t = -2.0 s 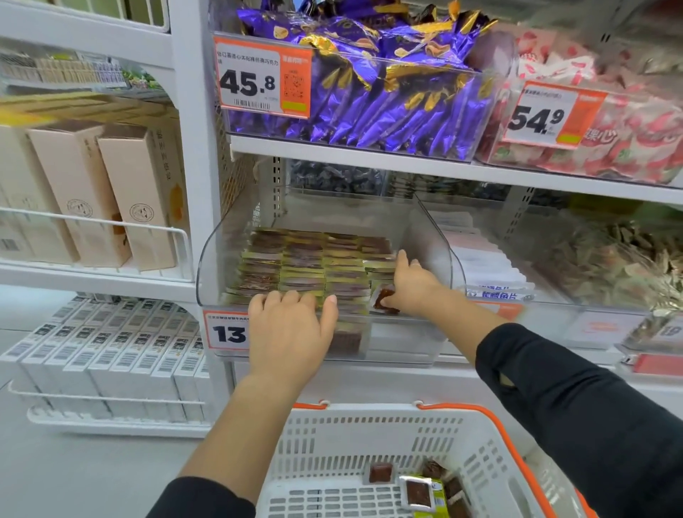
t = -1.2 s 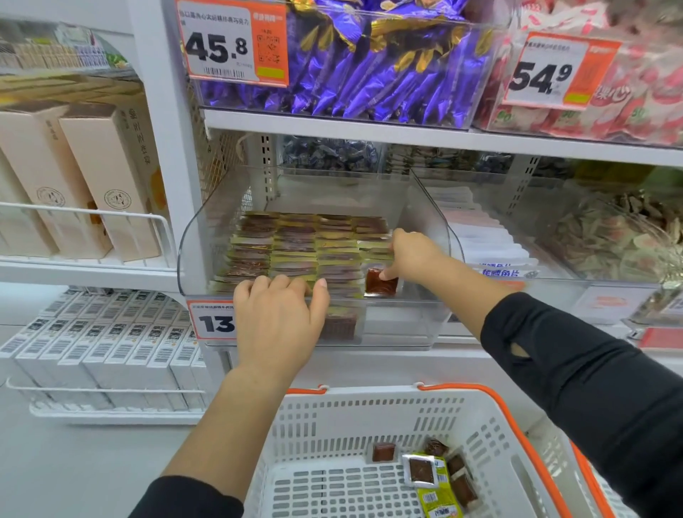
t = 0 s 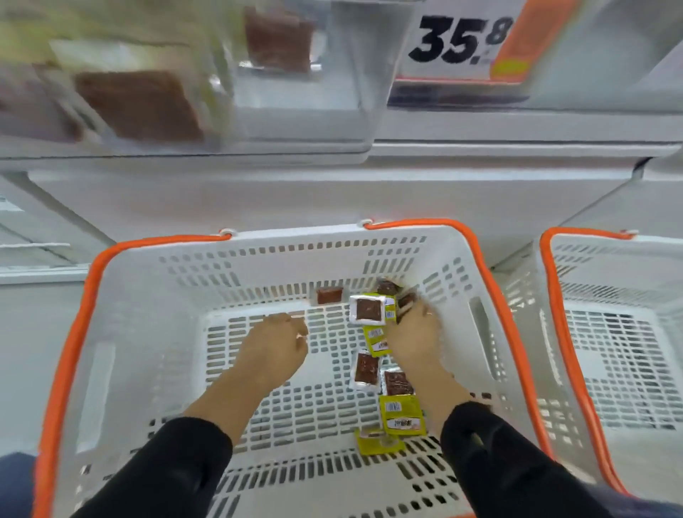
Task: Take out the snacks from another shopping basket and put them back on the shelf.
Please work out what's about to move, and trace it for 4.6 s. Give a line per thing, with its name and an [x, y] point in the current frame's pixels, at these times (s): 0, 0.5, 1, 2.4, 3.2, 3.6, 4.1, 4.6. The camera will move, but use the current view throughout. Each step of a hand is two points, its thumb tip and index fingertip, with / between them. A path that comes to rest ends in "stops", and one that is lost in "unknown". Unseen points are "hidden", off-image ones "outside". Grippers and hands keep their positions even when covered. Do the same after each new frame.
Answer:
bunch of yellow and brown snack packets: [374, 311] [361, 310] [326, 333] [252, 342] [265, 445] [265, 449] [271, 489] [357, 425]
left hand: [301, 329]/[307, 324] [329, 296]/[317, 283] [316, 323]/[299, 302] [266, 338]/[263, 326] [285, 423]/[286, 364] [283, 443]/[284, 371] [289, 462]/[297, 396] [270, 360]/[255, 349]
right hand: [391, 319]/[423, 300] [360, 313]/[389, 300] [345, 350]/[338, 330] [350, 342]/[348, 335] [333, 386]/[313, 368] [342, 360]/[324, 350] [342, 376]/[316, 444] [356, 367]/[348, 342]

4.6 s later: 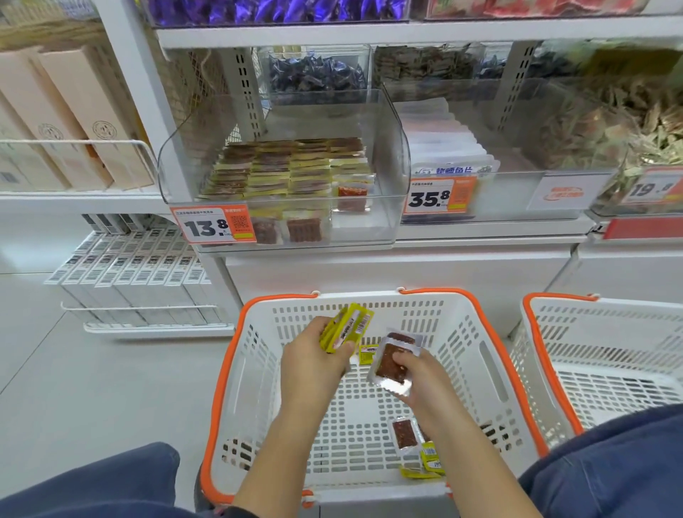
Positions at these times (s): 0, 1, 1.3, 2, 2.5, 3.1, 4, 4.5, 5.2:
bunch of yellow and brown snack packets: [393, 361] [397, 352] [397, 351] [376, 353] [374, 370] [377, 358] [360, 349] [344, 316] [346, 179]
left hand: [349, 337]/[343, 329] [359, 353]/[365, 330] [372, 364]/[390, 338] [347, 332]/[342, 311] [371, 373]/[357, 353] [378, 352]/[374, 348] [351, 341]/[368, 334] [342, 277]/[358, 292] [285, 193]/[272, 201]
right hand: [392, 356]/[388, 342] [403, 337]/[391, 326] [407, 322]/[378, 331] [378, 340]/[368, 323] [395, 342]/[380, 332] [399, 345]/[376, 341] [345, 360]/[351, 333] [325, 329]/[335, 290] [358, 192]/[359, 179]

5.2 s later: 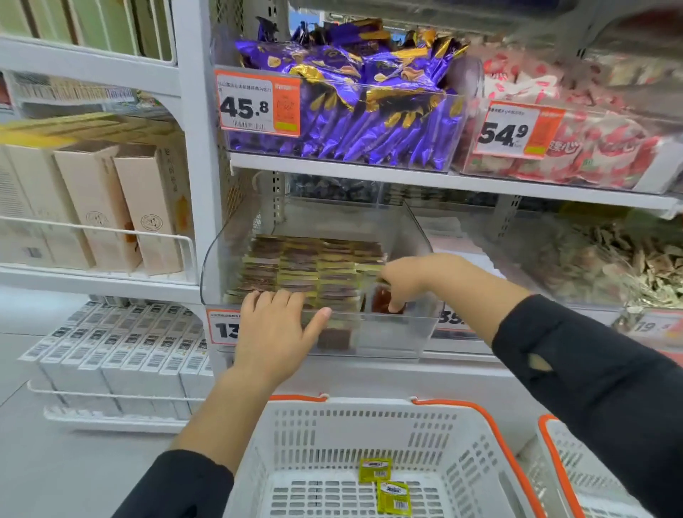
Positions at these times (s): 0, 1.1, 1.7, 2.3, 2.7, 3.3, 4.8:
bunch of yellow and brown snack packets: [382, 295] [373, 313] [377, 322] hidden hidden hidden hidden
bunch of yellow and brown snack packets: outside outside outside outside [395, 517] outside [395, 495]
left hand: [326, 307]/[303, 305] [322, 309]/[304, 311] [369, 438]/[376, 431] outside outside/[378, 506] [363, 488]/[355, 475] [387, 511]/[387, 508]
right hand: [391, 306]/[390, 293] [382, 311]/[392, 294] [404, 424]/[404, 426] outside outside/[407, 506] outside/[406, 512] outside/[389, 500]

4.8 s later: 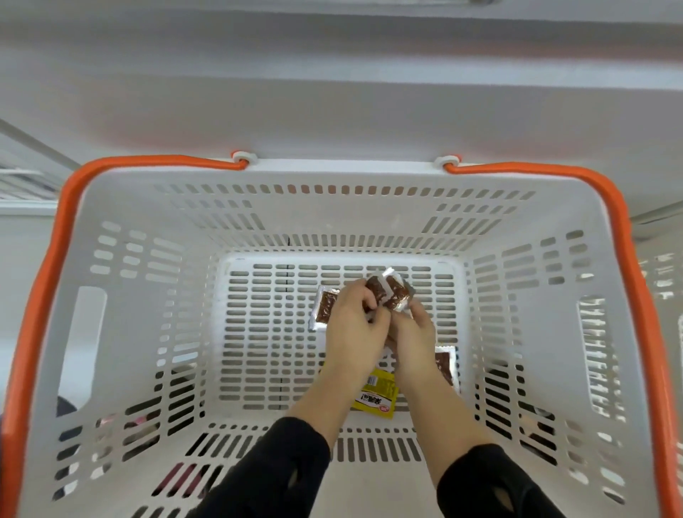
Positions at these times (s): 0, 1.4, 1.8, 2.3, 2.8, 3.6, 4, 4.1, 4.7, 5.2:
bunch of yellow and brown snack packets: [390, 290] [426, 314] [421, 310] [421, 315] [426, 321] [432, 367] [423, 375] [424, 375] [395, 353] [348, 319]
yellow snack packet: [307, 404] [307, 404] [307, 404] [307, 404] [307, 404] [307, 404] [307, 404] [307, 404] [335, 369] [332, 340]
left hand: [376, 308]/[374, 309] [367, 317]/[362, 311] [374, 345]/[370, 320] [364, 368]/[373, 338] [367, 400]/[365, 371] [343, 344]/[327, 327] [302, 406]/[292, 388] [304, 405]/[294, 389] [319, 377]/[317, 363] [351, 321]/[341, 299]
right hand: [382, 315]/[381, 294] [438, 308]/[441, 301] [431, 303]/[441, 298] [430, 306]/[425, 305] [433, 311]/[431, 313] [426, 370]/[440, 329] [422, 383]/[435, 349] [424, 384]/[436, 344] [397, 336]/[396, 334] [365, 286]/[351, 298]

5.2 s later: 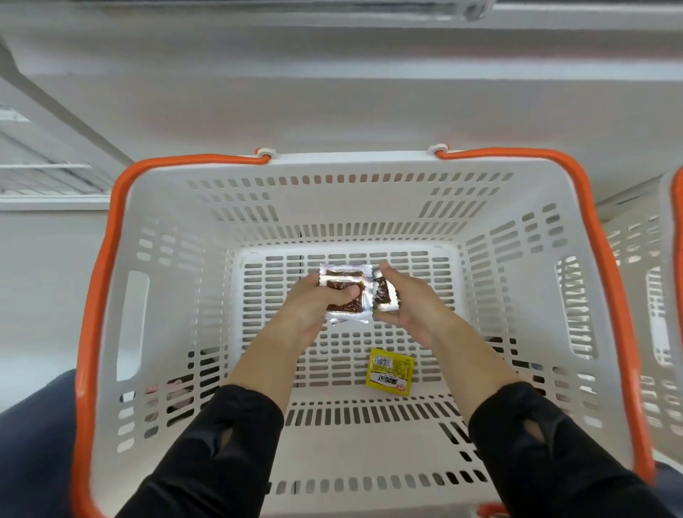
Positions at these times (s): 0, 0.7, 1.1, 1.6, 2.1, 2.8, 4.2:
bunch of yellow and brown snack packets: [361, 293] [425, 314] [419, 317] [405, 321] [385, 280] [349, 380] [338, 346]
yellow snack packet: [390, 372] [395, 373] [364, 297] [352, 278] [382, 267] hidden hidden
yellow snack packet: [346, 314] [340, 288] [347, 278] [351, 277] [378, 253] hidden hidden
left hand: [365, 292]/[353, 276] [381, 359]/[384, 334] [348, 291]/[345, 277] [344, 284]/[346, 273] [369, 246]/[364, 227] [327, 341]/[323, 303] [278, 315]/[298, 274]
right hand: [375, 263]/[363, 275] [423, 296]/[434, 288] [419, 301]/[426, 295] [404, 307]/[404, 302] [390, 263]/[378, 242] [405, 295]/[352, 283] [378, 337]/[410, 233]

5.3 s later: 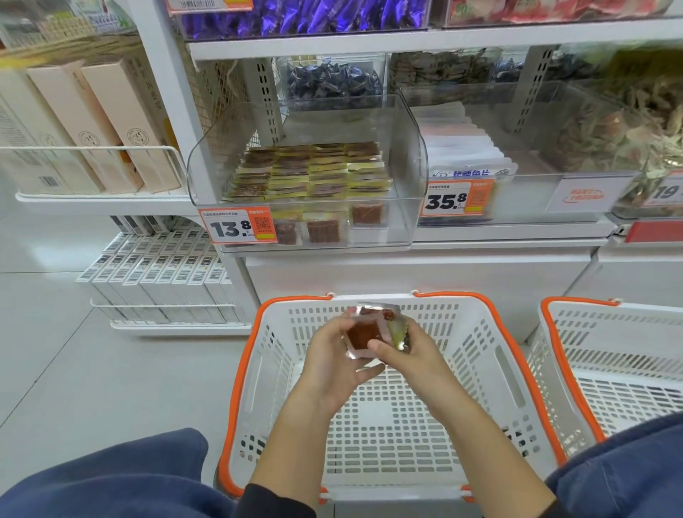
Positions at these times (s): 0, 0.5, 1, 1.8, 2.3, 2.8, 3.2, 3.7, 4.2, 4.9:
bunch of yellow and brown snack packets: [374, 332] [363, 328] [386, 216] [363, 210] [366, 219] stops
left hand: [364, 322]/[377, 316] [375, 315]/[362, 298] [371, 184]/[380, 199] [316, 188]/[300, 187] [316, 189]/[300, 192] [317, 191]/[306, 196] [309, 186]/[314, 204] [309, 186]/[314, 203] [310, 187]/[313, 203] [313, 195]/[295, 220]
right hand: [367, 342]/[373, 317] [352, 353]/[360, 313] [364, 240]/[376, 211] [367, 223]/[370, 195] [350, 176]/[370, 186] [362, 153]/[379, 173] [376, 120]/[388, 146] [330, 159]/[357, 152] [340, 170]/[387, 168] [351, 191]/[378, 212]

